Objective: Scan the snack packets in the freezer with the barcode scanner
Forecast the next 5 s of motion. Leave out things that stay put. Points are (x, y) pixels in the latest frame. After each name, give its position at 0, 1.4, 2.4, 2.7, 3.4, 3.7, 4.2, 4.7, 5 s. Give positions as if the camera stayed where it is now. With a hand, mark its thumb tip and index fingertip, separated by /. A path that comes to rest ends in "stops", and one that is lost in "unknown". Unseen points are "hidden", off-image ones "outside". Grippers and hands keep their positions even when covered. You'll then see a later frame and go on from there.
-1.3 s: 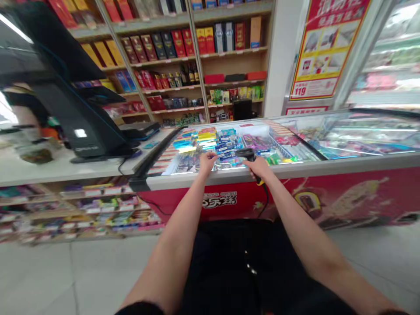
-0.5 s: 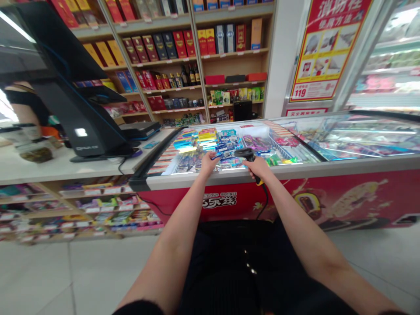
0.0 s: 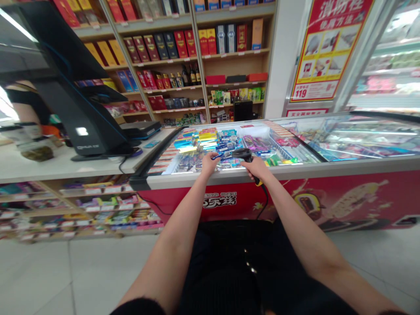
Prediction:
black and yellow barcode scanner: (247, 157) (290, 157) (278, 157) (264, 157) (254, 158) stops
slim blue snack packet: (222, 155) (268, 150) hidden hidden (264, 153) stops
left hand: (219, 158)/(219, 156) (261, 156)/(261, 154) (243, 152)/(243, 150) (228, 155)/(227, 155) (229, 162)/(227, 160) (225, 158)/(224, 157) stops
right hand: (241, 164)/(246, 166) (280, 159)/(286, 162) (271, 161)/(276, 164) (257, 162)/(262, 164) (247, 163)/(252, 166) stops

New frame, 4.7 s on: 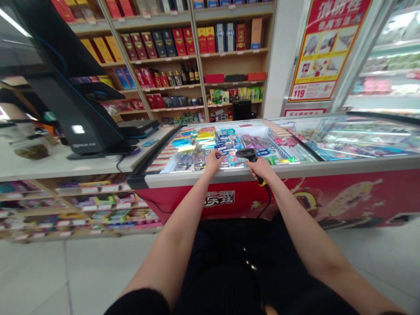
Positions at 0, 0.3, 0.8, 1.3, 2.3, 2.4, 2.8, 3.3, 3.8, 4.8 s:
black and yellow barcode scanner: (251, 157) (251, 157) (252, 158) (267, 156) (289, 158) (289, 158) (272, 156) (252, 158) stops
slim blue snack packet: (222, 154) (222, 153) (224, 153) (243, 156) (264, 152) (262, 152) hidden hidden hidden hidden
left hand: (224, 157)/(221, 156) (223, 156)/(220, 156) (224, 157)/(222, 156) (243, 158)/(241, 157) (262, 154)/(260, 153) (258, 152)/(256, 151) (231, 154)/(228, 149) (226, 158)/(225, 156) stops
right hand: (244, 163)/(250, 166) (243, 164)/(250, 166) (244, 164)/(250, 167) (259, 161)/(265, 164) (281, 161)/(286, 165) (279, 161)/(285, 165) (264, 161)/(269, 163) (246, 162)/(250, 165) stops

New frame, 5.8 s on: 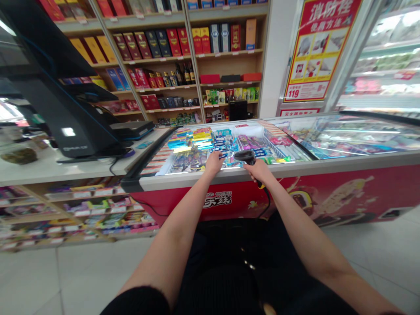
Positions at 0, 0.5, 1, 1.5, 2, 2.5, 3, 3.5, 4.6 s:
black and yellow barcode scanner: (249, 159) (249, 161) (251, 158) (248, 157) (249, 157) (277, 152) (295, 151) (296, 152) (273, 151)
slim blue snack packet: (224, 155) (225, 156) (225, 155) (225, 154) (226, 154) (251, 156) (265, 153) (268, 148) hidden
left hand: (223, 158)/(222, 156) (224, 158)/(223, 156) (223, 158)/(223, 156) (222, 158)/(222, 156) (223, 157)/(223, 155) (251, 159)/(250, 157) (264, 156)/(262, 153) (271, 149)/(267, 144) (240, 150)/(238, 146)
right hand: (244, 165)/(248, 169) (244, 167)/(248, 170) (244, 163)/(248, 166) (241, 161)/(246, 165) (242, 163)/(248, 167) (268, 155)/(273, 158) (285, 154)/(290, 157) (286, 155)/(291, 158) (265, 154)/(271, 157)

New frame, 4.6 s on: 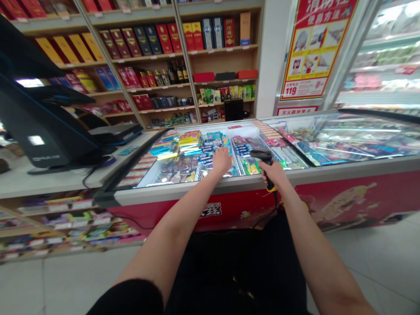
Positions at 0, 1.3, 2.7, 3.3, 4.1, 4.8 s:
black and yellow barcode scanner: (265, 159) (231, 163) (265, 159) (276, 159) (241, 162) (229, 165)
slim blue snack packet: hidden (207, 160) (241, 157) (247, 152) hidden hidden
left hand: (230, 157)/(229, 152) (205, 161)/(206, 161) (242, 160)/(241, 158) (246, 155)/(244, 154) (208, 162)/(206, 159) (205, 163)/(205, 160)
right hand: (257, 162)/(263, 166) (222, 168)/(229, 171) (256, 162)/(261, 166) (266, 164)/(272, 167) (234, 167)/(240, 170) (223, 170)/(227, 172)

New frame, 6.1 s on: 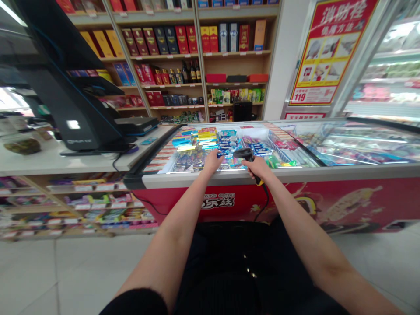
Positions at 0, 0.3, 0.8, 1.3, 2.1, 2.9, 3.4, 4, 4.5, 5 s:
black and yellow barcode scanner: (248, 157) (248, 157) (248, 157) (250, 157) (288, 154) (281, 156) (260, 156) (250, 156) stops
slim blue snack packet: (222, 155) (220, 155) (219, 153) (219, 153) (262, 154) hidden hidden hidden hidden hidden
left hand: (223, 156)/(221, 153) (222, 156)/(221, 154) (220, 154)/(219, 152) (220, 154)/(219, 152) (263, 157)/(260, 153) (230, 150)/(229, 146) (216, 156)/(217, 156) (220, 160)/(216, 155) (219, 163)/(218, 158) (223, 160)/(220, 161)
right hand: (240, 161)/(246, 164) (241, 161)/(246, 164) (241, 161)/(246, 165) (242, 161)/(248, 166) (279, 157)/(284, 160) (273, 159)/(278, 162) (252, 160)/(258, 163) (242, 160)/(248, 163) stops

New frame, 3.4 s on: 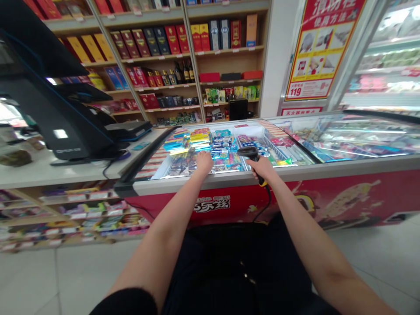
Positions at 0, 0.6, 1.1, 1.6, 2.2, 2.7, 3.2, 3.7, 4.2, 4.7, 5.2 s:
black and yellow barcode scanner: (253, 157) (242, 157) (240, 158) (240, 158) (239, 160) (237, 160) (239, 160) (257, 156) (281, 152) (278, 154) (263, 153)
slim blue snack packet: (213, 158) (215, 159) (214, 160) (215, 162) (212, 160) (210, 159) (211, 159) (235, 161) (261, 156) hidden hidden
left hand: (209, 158)/(211, 158) (213, 162)/(209, 157) (212, 165)/(211, 160) (217, 162)/(213, 163) (212, 161)/(211, 160) (211, 160)/(209, 160) (211, 160)/(209, 160) (235, 162)/(233, 161) (258, 158)/(257, 158) (238, 150)/(240, 146) (220, 155)/(219, 153)
right hand: (244, 161)/(251, 164) (234, 162)/(240, 165) (233, 163)/(239, 165) (232, 163)/(239, 165) (232, 165)/(238, 167) (231, 166)/(236, 167) (232, 166)/(237, 168) (249, 161)/(255, 163) (272, 156)/(277, 158) (269, 159)/(275, 162) (256, 159)/(261, 161)

